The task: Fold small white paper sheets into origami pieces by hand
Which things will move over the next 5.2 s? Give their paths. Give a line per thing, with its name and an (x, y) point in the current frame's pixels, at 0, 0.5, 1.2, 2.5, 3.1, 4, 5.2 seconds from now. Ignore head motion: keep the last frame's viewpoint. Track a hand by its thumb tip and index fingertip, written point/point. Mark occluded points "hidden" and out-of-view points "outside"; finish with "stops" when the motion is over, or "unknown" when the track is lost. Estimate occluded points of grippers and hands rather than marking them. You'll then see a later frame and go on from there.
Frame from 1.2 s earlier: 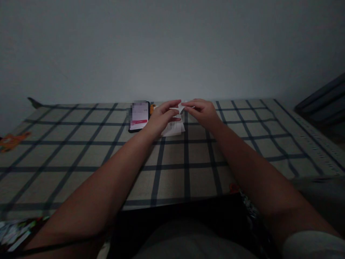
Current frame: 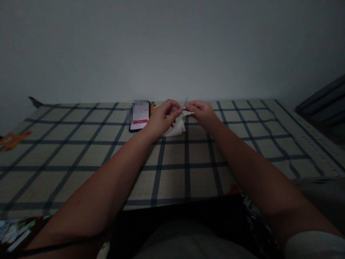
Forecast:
folded white origami paper: (184, 111) (183, 109) (179, 108) (178, 107) (178, 109) (178, 106) (180, 111)
left hand: (185, 111)/(181, 109) (183, 108)/(177, 111) (181, 110)/(176, 106) (178, 109)/(174, 102) (176, 108)/(179, 108) (177, 107)/(176, 105) (177, 104)/(178, 107)
right hand: (184, 105)/(183, 109) (183, 105)/(184, 111) (182, 109)/(181, 108) (180, 114)/(180, 112) (182, 112)/(184, 112) (180, 113)/(180, 112) (182, 106)/(185, 110)

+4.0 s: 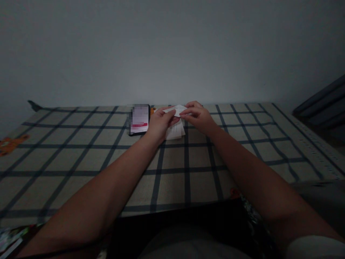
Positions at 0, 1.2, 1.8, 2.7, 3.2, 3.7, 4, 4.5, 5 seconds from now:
left hand: (177, 111)/(176, 108) (177, 108)/(178, 111) (182, 111)/(178, 112) (185, 118)/(183, 119) (184, 114)/(176, 122) (183, 117)/(178, 121) (184, 115)/(177, 120) (183, 116)/(175, 122) (180, 112)/(174, 118)

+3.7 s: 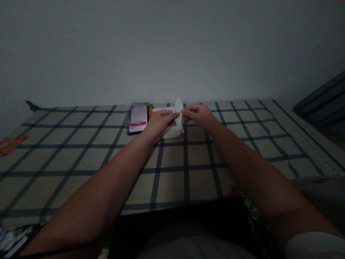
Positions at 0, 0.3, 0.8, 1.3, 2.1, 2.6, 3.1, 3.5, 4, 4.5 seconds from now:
folded white origami paper: (178, 113) (177, 113) (178, 113) (176, 114) (176, 114) (174, 112) (170, 109) (171, 110) (176, 111) (175, 115)
left hand: (182, 115)/(177, 120) (183, 113)/(175, 118) (181, 114)/(174, 120) (179, 110)/(173, 116) (182, 113)/(175, 117) (179, 108)/(171, 117) (180, 108)/(175, 113) (178, 108)/(174, 110) (175, 105)/(173, 107) (179, 109)/(177, 114)
right hand: (180, 112)/(183, 117) (179, 112)/(181, 115) (179, 115)/(181, 119) (178, 115)/(181, 118) (179, 118)/(182, 121) (177, 117)/(180, 120) (179, 114)/(179, 111) (180, 111)/(181, 107) (183, 108)/(183, 104) (185, 112)/(179, 106)

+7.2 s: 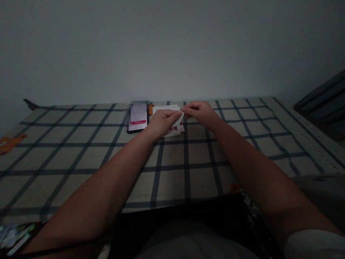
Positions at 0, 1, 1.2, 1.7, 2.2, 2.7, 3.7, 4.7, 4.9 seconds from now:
folded white origami paper: (178, 119) (181, 116) stops
left hand: (182, 114)/(181, 122) (182, 113)/(181, 118) (182, 115)/(181, 118) (183, 114)/(180, 117) (183, 115)/(181, 119) (181, 110)/(178, 114) (179, 115)/(173, 120) (183, 116)/(182, 114) (184, 115)/(183, 112)

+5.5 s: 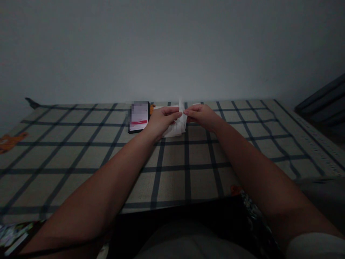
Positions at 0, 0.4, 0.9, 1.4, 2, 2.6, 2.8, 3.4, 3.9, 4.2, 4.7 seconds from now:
left hand: (185, 114)/(182, 112) (185, 114)/(180, 112) (185, 115)/(180, 114) (183, 119)/(181, 119) (182, 120)/(180, 121) (186, 119)/(182, 123) (185, 121)/(180, 125) (183, 123)/(177, 127) (184, 119)/(180, 123) (182, 121)/(182, 123) (184, 121)/(181, 126)
right hand: (182, 112)/(183, 116) (181, 112)/(185, 115) (182, 111)/(185, 117) (181, 114)/(182, 117) (181, 114)/(183, 116) (181, 114)/(183, 117) (181, 115)/(184, 119) (181, 118)/(185, 122) (180, 112)/(185, 117) (180, 115)/(185, 120) (181, 116)/(187, 122)

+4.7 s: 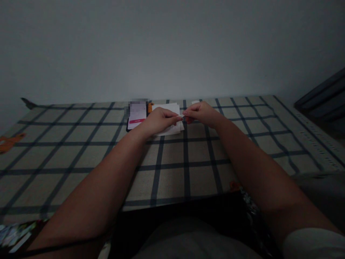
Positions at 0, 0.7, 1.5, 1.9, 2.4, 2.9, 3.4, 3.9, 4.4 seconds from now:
left hand: (182, 119)/(180, 124) (183, 117)/(182, 121) (180, 114)/(180, 119) (181, 117)/(180, 122) (182, 116)/(182, 122) (180, 111)/(177, 118) (181, 107)/(180, 112) (180, 106)/(178, 109) (180, 107)/(177, 110)
right hand: (179, 114)/(185, 120) (182, 116)/(181, 115) (179, 114)/(183, 117) (181, 116)/(184, 119) (179, 113)/(185, 117) (179, 105)/(184, 111) (177, 109)/(182, 113) (176, 107)/(182, 115) (176, 115)/(183, 120)

